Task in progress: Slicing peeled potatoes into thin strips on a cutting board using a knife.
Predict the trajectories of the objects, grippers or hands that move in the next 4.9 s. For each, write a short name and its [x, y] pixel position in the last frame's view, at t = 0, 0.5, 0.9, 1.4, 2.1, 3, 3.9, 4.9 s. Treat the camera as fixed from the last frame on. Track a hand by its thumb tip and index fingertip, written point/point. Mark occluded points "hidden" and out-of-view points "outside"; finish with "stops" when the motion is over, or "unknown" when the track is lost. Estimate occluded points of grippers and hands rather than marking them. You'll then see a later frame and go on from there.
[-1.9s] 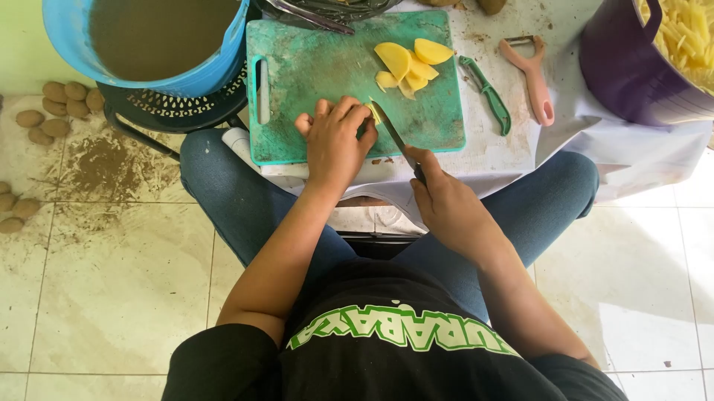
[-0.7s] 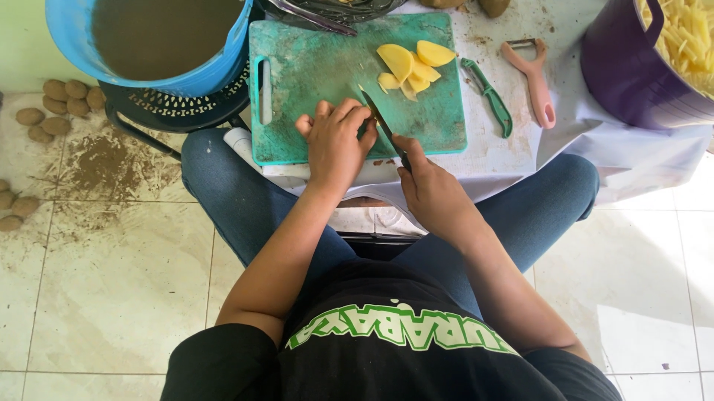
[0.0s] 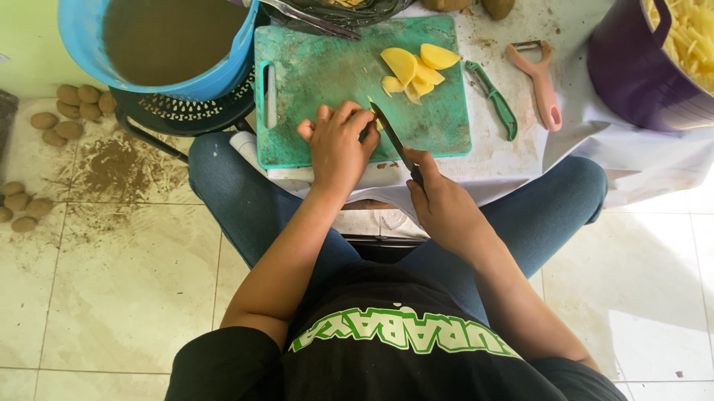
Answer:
black-handled kitchen knife: [398, 145] [398, 147] [394, 138] [394, 141] [372, 116] [406, 146] [384, 135] [392, 139]
potato slice cut into strips: [376, 121] [377, 113] [381, 117] [380, 114] [378, 110] [376, 97] [383, 106] [383, 110]
right hand: [413, 182]/[407, 156] [418, 187]/[408, 163] [414, 176]/[403, 149] [416, 185]/[407, 159] [398, 166]/[385, 137] [416, 179]/[414, 147] [407, 180]/[394, 148] [411, 176]/[399, 146]

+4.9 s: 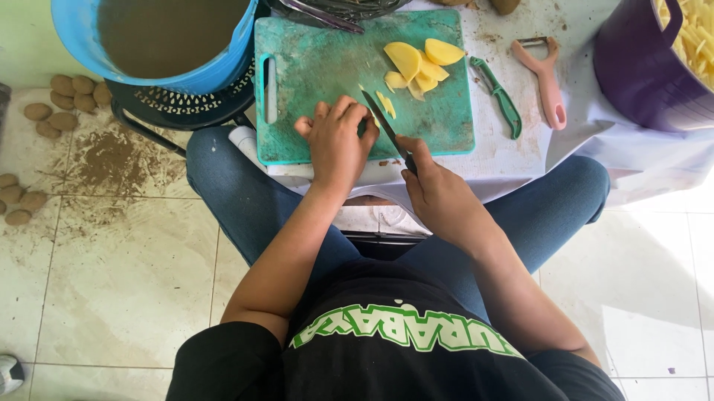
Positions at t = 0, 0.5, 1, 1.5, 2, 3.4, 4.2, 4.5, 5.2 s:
black-handled kitchen knife: [393, 137] [386, 134] [392, 140] [396, 146] [405, 156] [420, 150] [415, 154] [422, 160] [445, 164]
left hand: [370, 123]/[366, 121] [369, 123]/[366, 120] [368, 124]/[365, 121] [367, 123]/[363, 119] [367, 122]/[365, 121] [366, 121]/[374, 113] [404, 149]/[409, 127] [403, 141]/[401, 119] [391, 130]/[395, 111]
right hand: [411, 174]/[399, 144] [408, 178]/[395, 151] [409, 179]/[399, 151] [415, 184]/[405, 153] [415, 183]/[410, 151] [432, 183]/[420, 144] [425, 195]/[414, 161] [433, 202]/[423, 170] [471, 202]/[461, 168]

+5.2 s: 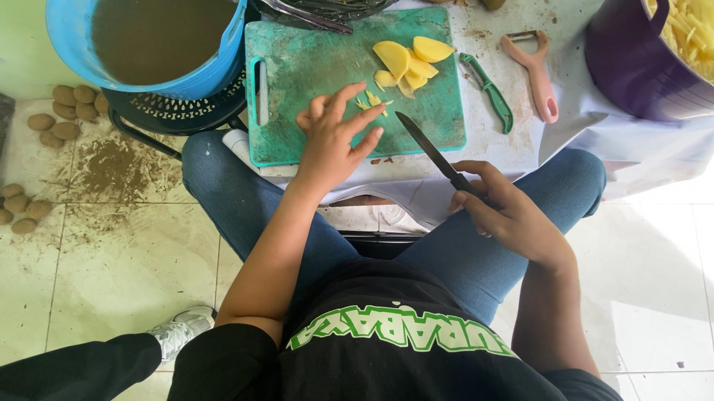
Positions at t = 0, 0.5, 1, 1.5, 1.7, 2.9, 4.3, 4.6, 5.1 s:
black-handled kitchen knife: [437, 159] [430, 149] [438, 153] [420, 153] [416, 152] [438, 153] outside [706, 176] [468, 146]
left hand: [383, 127]/[387, 109] [370, 123]/[363, 126] [364, 123]/[359, 122] [362, 123]/[362, 114] [352, 119]/[355, 110] [339, 119]/[352, 105] [363, 125]/[367, 114] stops
right hand: [464, 197]/[454, 163] [442, 169]/[436, 141] [458, 168]/[447, 146] [439, 162]/[426, 144] [433, 161]/[422, 144] [465, 163]/[445, 147] [687, 188]/[713, 140] [687, 230]/[711, 188] [491, 169]/[479, 141]

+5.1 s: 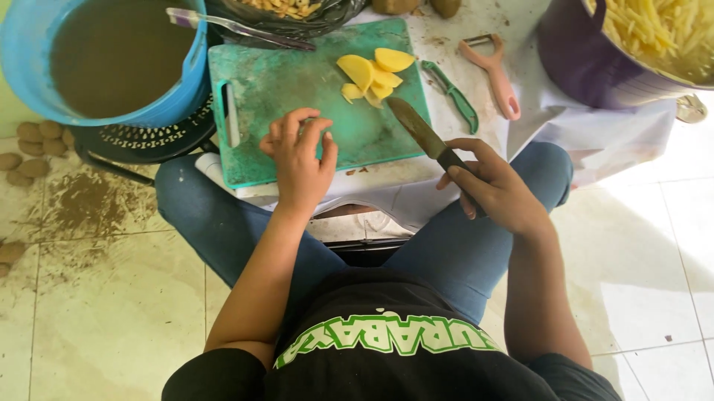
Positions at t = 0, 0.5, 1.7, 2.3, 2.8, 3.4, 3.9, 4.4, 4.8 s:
black-handled kitchen knife: [436, 148] [397, 140] [406, 179] [396, 163] [360, 145] [364, 143] [349, 132] [356, 139] [367, 148]
potato slice cut into strips: [351, 91] [351, 91] [335, 121] [337, 122] [337, 117] [336, 116] [343, 110] stops
left hand: [328, 132]/[332, 126] [326, 133]/[330, 127] [322, 127]/[320, 116] [330, 129]/[332, 120] [334, 129]/[336, 126] stops
right hand: [459, 169]/[446, 143] [417, 158]/[409, 137] [434, 204]/[421, 175] [417, 185]/[405, 153] [377, 176]/[364, 140] [383, 178]/[369, 144] [374, 171]/[358, 139] [379, 177]/[365, 144] [389, 180]/[376, 149]

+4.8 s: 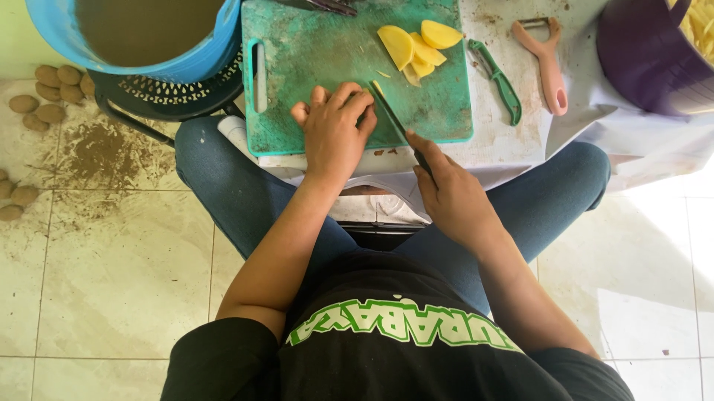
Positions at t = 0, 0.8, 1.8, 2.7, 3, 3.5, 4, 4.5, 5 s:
black-handled kitchen knife: [402, 133] [404, 133] [395, 131] [389, 124] [401, 137] [394, 131] [409, 136] [389, 125] [407, 138]
right hand: [421, 168]/[410, 134] [419, 167]/[409, 133] [415, 167]/[401, 134] [412, 162]/[398, 131] [422, 171]/[406, 138] [412, 166]/[399, 131] [428, 170]/[413, 138] [411, 159]/[395, 129] [430, 172]/[413, 140]

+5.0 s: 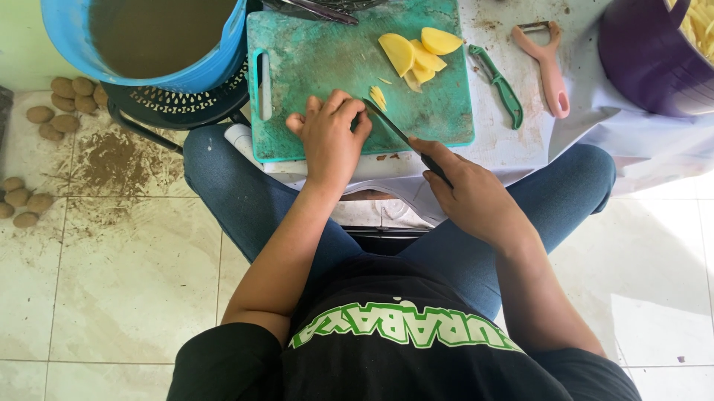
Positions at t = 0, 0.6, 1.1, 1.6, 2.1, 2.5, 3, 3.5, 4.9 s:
black-handled kitchen knife: [407, 140] [425, 148] [395, 132] [382, 124] [400, 138] [430, 131] [429, 141] [430, 146] [456, 137]
left hand: [363, 114]/[361, 114] [365, 109]/[364, 113] [365, 109]/[364, 111] [366, 111]/[364, 112] [364, 111]/[362, 113] [365, 112]/[369, 112] [364, 111]/[371, 109] [358, 109]/[357, 90] [366, 113]/[364, 105]
right hand: [430, 174]/[413, 143] [443, 179]/[430, 145] [410, 166]/[397, 133] [402, 165]/[388, 131] [413, 170]/[402, 137] [449, 155]/[438, 125] [451, 159]/[433, 133] [453, 162]/[434, 132] [481, 167]/[472, 132]

